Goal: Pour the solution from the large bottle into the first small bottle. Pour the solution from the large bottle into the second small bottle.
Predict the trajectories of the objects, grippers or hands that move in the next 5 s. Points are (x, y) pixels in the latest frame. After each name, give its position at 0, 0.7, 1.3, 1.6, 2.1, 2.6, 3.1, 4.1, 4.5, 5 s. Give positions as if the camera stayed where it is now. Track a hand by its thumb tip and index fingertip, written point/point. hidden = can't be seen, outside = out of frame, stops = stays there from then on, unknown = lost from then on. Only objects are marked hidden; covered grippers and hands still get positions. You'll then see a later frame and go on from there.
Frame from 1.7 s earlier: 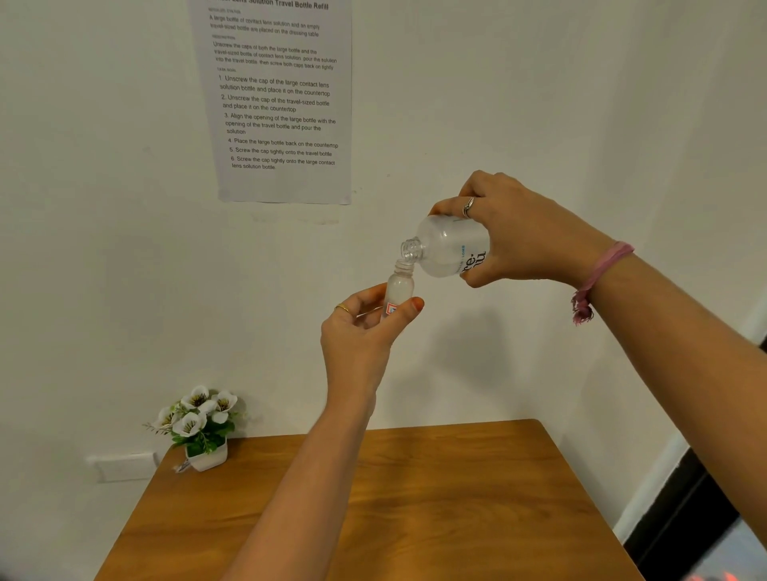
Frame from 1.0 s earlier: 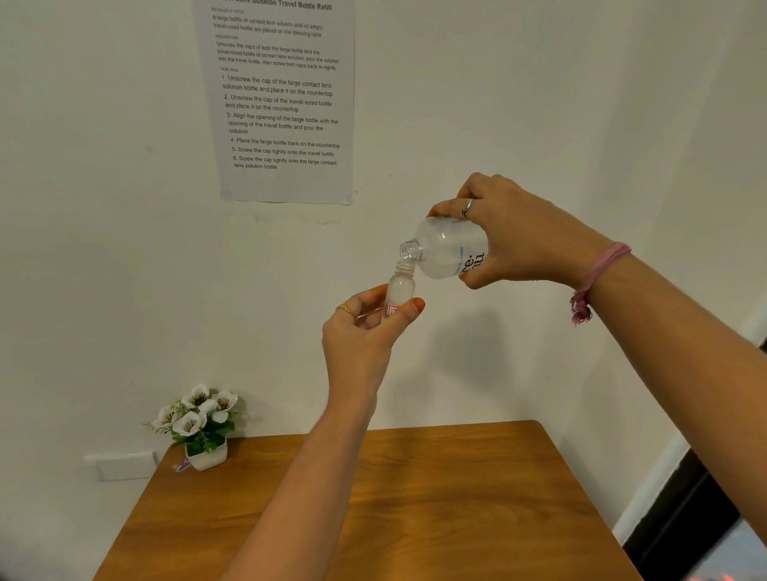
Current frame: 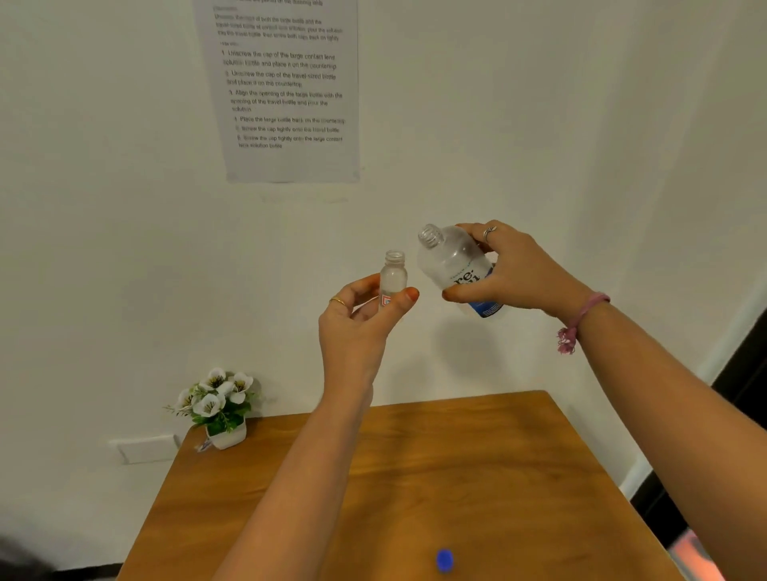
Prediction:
large clear solution bottle: (461, 268) (431, 413) (432, 482) (431, 483) (437, 488) (449, 474) (460, 473) (450, 270) (426, 194) (409, 181)
small clear travel bottle: (393, 280) (363, 493) outside outside outside outside outside hidden hidden hidden
small clear travel bottle: hidden outside outside outside outside outside outside (397, 287) (363, 227) (343, 225)
left hand: (414, 290)/(385, 274) (383, 511)/(363, 481) outside outside outside outside/(438, 566) outside (418, 283)/(393, 266) (383, 222)/(355, 207) (361, 219)/(336, 206)
right hand: (446, 292)/(447, 231) (411, 425)/(435, 377) (411, 495)/(435, 453) (415, 497)/(435, 454) (418, 503)/(438, 458) (434, 491)/(450, 445) (446, 491)/(462, 442) (433, 294)/(440, 234) (417, 228)/(411, 151) (405, 217)/(389, 137)

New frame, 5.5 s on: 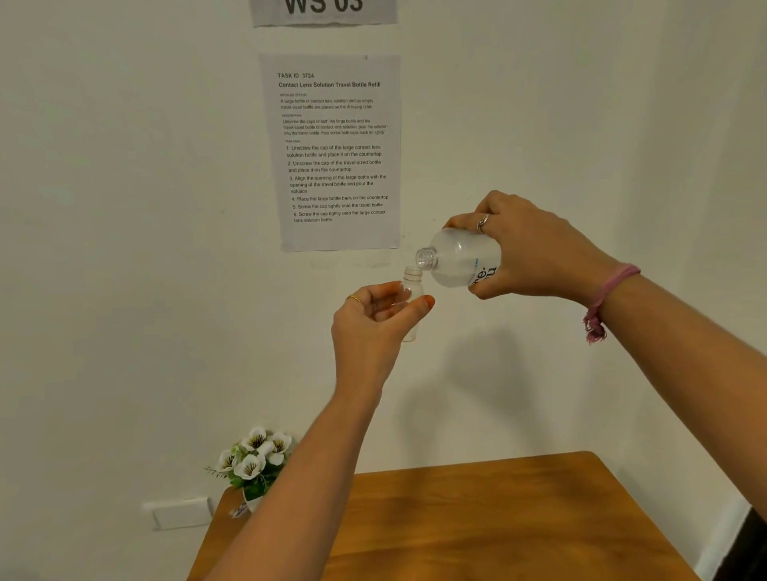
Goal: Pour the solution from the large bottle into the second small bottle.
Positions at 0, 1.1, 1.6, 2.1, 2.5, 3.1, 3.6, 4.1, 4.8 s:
right hand: (470, 286)/(447, 222) (474, 280)/(446, 218) (475, 279)/(445, 218) (477, 276)/(447, 215) stops

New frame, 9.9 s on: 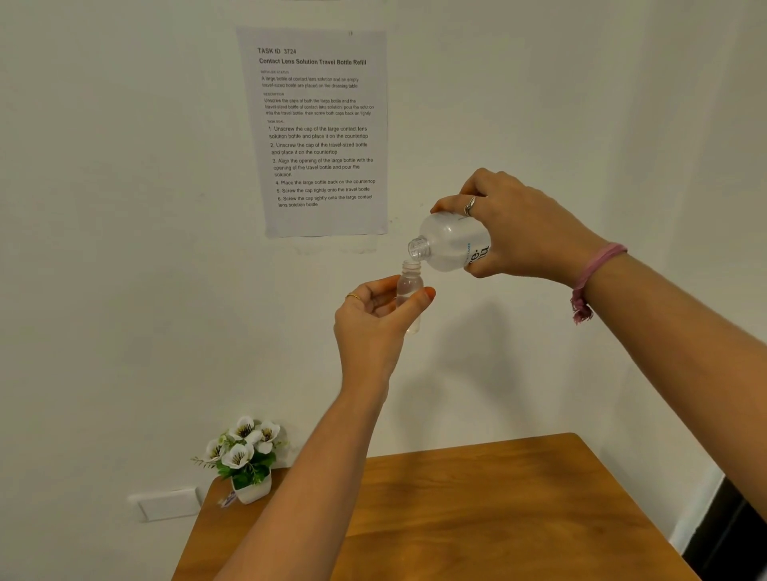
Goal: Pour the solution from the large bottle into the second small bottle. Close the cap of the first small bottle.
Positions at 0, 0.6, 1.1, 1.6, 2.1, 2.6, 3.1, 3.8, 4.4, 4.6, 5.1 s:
large clear solution bottle: (455, 241) (458, 241) (461, 240) (489, 289) (513, 410) (514, 500) (481, 559) outside outside outside outside
small clear travel bottle: (410, 296) (410, 297) (413, 294) (438, 316) (480, 416) (504, 568) outside outside stops
left hand: (429, 291)/(401, 279) (431, 290)/(402, 277) (433, 286)/(405, 274) (458, 313)/(428, 299) (500, 421)/(470, 403) (524, 580)/(495, 550) outside outside outside outside outside
right hand: (468, 263)/(437, 203) (471, 260)/(438, 200) (467, 268)/(442, 203) (484, 320)/(473, 258) (501, 424)/(503, 372) (505, 521)/(501, 466) outside/(471, 533) outside/(444, 572) outside/(447, 564) outside/(456, 555) outside

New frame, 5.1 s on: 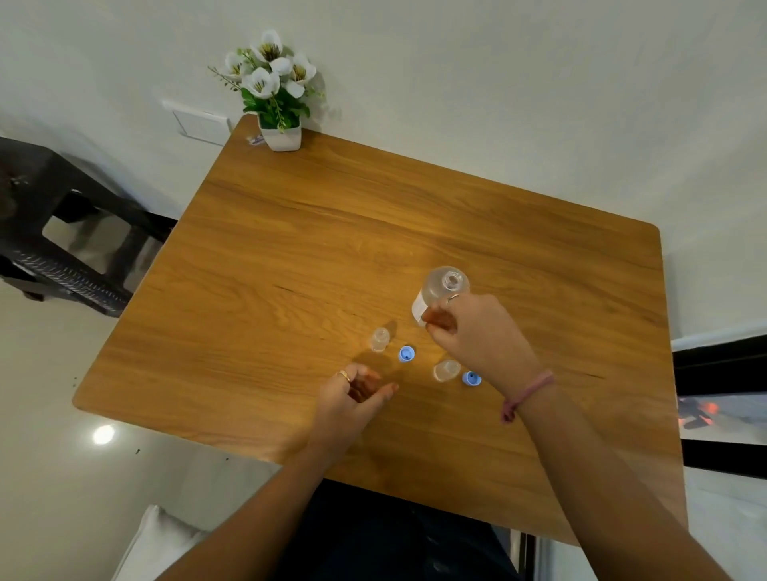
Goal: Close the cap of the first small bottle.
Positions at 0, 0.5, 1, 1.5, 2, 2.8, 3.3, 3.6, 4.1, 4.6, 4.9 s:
small clear travel bottle: (380, 339) (380, 339) (378, 339) (376, 266) outside hidden hidden hidden hidden hidden hidden
light blue small bottle cap: (406, 353) (406, 353) (403, 355) (428, 291) (584, 8) hidden hidden hidden hidden hidden hidden
left hand: (396, 391)/(382, 383) (385, 351)/(377, 307) (385, 350)/(387, 324) (392, 282)/(385, 248) (527, 20)/outside unknown
right hand: (430, 321)/(422, 315) (406, 334)/(404, 330) (407, 334)/(404, 335) (415, 286)/(412, 272) (575, 6)/outside unknown

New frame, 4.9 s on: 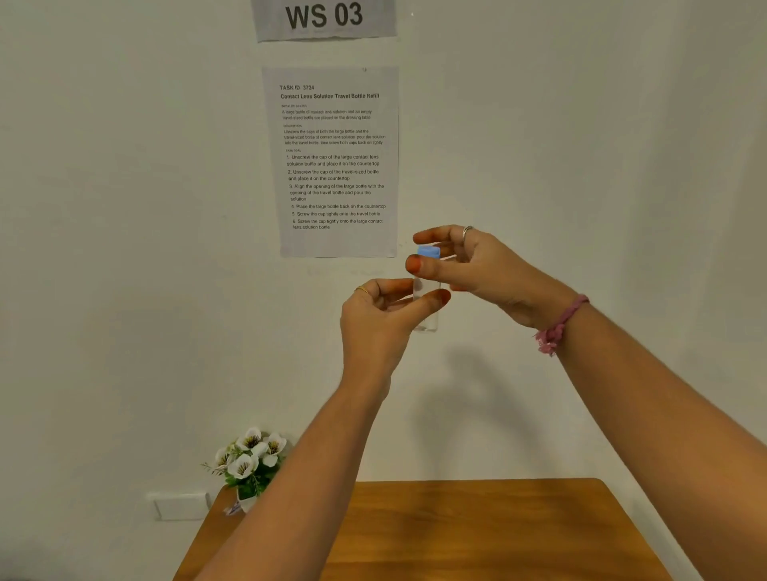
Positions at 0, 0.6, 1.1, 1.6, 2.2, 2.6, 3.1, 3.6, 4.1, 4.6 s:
small clear travel bottle: (427, 296) (417, 302) (418, 308) (412, 307) (411, 311) (395, 380) (392, 557) outside outside outside
light blue small bottle cap: (428, 255) (419, 264) (418, 270) (413, 269) (409, 275) (395, 353) (398, 536) outside outside outside
left hand: (443, 292)/(413, 283) (435, 294)/(405, 286) (432, 304)/(408, 289) (427, 302)/(403, 289) (424, 309)/(398, 293) (410, 384)/(384, 358) (408, 572)/(386, 538) outside outside outside
right hand: (409, 265)/(409, 240) (421, 267)/(413, 243) (421, 270)/(406, 254) (414, 269)/(404, 254) (408, 277)/(406, 258) (446, 328)/(440, 317) (463, 461)/(454, 452) (483, 567)/(476, 558) outside outside

